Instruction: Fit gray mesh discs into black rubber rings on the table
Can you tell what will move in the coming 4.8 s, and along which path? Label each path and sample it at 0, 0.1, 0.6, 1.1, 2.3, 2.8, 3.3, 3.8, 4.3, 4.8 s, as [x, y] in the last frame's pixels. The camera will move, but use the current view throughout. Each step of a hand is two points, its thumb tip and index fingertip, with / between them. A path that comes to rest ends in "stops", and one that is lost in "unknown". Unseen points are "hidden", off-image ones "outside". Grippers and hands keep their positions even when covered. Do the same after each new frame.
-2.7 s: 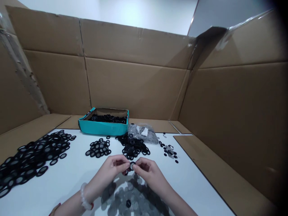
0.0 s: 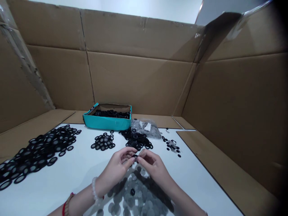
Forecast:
left hand: [137, 157]/[137, 152] [137, 157]/[137, 152] [137, 158]/[136, 152] [133, 158]/[135, 160] [135, 156]/[134, 158] unknown

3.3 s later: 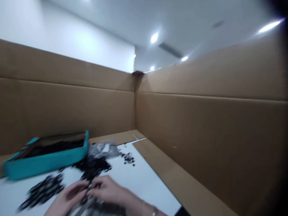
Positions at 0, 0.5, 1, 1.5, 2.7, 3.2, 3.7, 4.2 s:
black rubber ring with gray mesh insert: [89, 188] [88, 190] [86, 195] [86, 196] [90, 187] hidden hidden hidden
gray mesh disc: hidden hidden hidden hidden hidden hidden outside [83, 199]
left hand: [95, 187]/[92, 184] [88, 191]/[88, 186] [88, 197]/[88, 189] [89, 199]/[88, 192] [92, 187]/[91, 184] [69, 188]/[75, 181] [84, 195]/[82, 196] [86, 195]/[88, 198]
right hand: [86, 196]/[90, 197] [88, 193]/[90, 197] [87, 199]/[89, 202] [84, 200]/[91, 204] [91, 189]/[97, 194] outside outside [85, 197]/[84, 199]

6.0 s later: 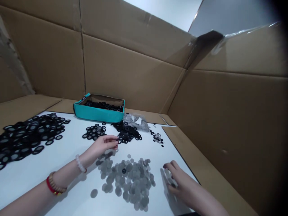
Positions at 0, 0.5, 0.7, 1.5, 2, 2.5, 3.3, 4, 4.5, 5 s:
black rubber ring: [119, 141] [121, 143] [121, 144] [122, 146] [124, 147] [120, 142] [121, 142] [128, 146] stops
small black disc: [124, 171] [124, 171] [124, 171] [126, 164] [152, 139] [159, 133] hidden hidden hidden hidden
gray mesh disc: hidden hidden hidden hidden hidden hidden [126, 162] [128, 148] stops
left hand: [121, 141]/[120, 140] [123, 144]/[122, 143] [124, 145]/[123, 144] [124, 147]/[124, 146] [126, 147]/[125, 148] [124, 141]/[123, 140] [123, 144]/[123, 140] [128, 148]/[130, 144] [127, 148]/[126, 141] [129, 146]/[126, 143]
right hand: [172, 185]/[163, 175] [158, 173]/[151, 172] [152, 167]/[147, 167] [128, 162]/[125, 164] [153, 140]/[149, 141] [158, 135]/[155, 137] [128, 162]/[126, 164] [128, 146]/[129, 145] [129, 147]/[131, 152] [130, 146]/[132, 152]

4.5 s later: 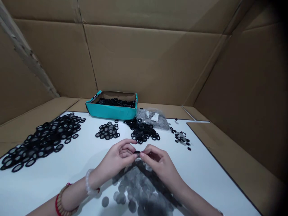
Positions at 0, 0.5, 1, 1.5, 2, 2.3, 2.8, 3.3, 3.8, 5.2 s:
left hand: [139, 155]/[137, 145] [140, 153]/[138, 147] [141, 154]/[138, 149] [139, 152]/[139, 147] [136, 152]/[138, 155] [139, 153]/[139, 151] [139, 153]/[139, 153] stops

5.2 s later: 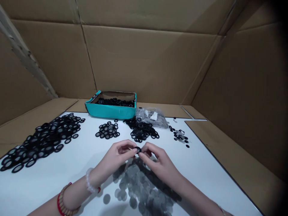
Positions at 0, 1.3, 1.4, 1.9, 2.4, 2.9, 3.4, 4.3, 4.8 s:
left hand: [139, 150]/[139, 151] [136, 155]/[137, 159] [138, 154]/[139, 156] [139, 151]/[139, 146] [137, 152]/[140, 144] [136, 154]/[139, 150] [139, 150]/[139, 147] [135, 143]/[139, 144] [139, 150]/[138, 153]
right hand: [140, 153]/[143, 159] [141, 157]/[148, 167] [141, 156]/[147, 166] [142, 149]/[146, 159] [141, 154]/[144, 161] [142, 156]/[147, 164] [141, 149]/[145, 159] [143, 146]/[146, 157] [140, 150]/[146, 161]

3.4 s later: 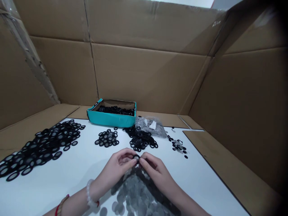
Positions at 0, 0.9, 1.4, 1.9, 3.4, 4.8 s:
left hand: [138, 159]/[138, 156] [135, 152]/[138, 153] [138, 159]/[138, 162] [139, 161]/[139, 159] [138, 159]/[138, 162] [140, 160]/[136, 157]

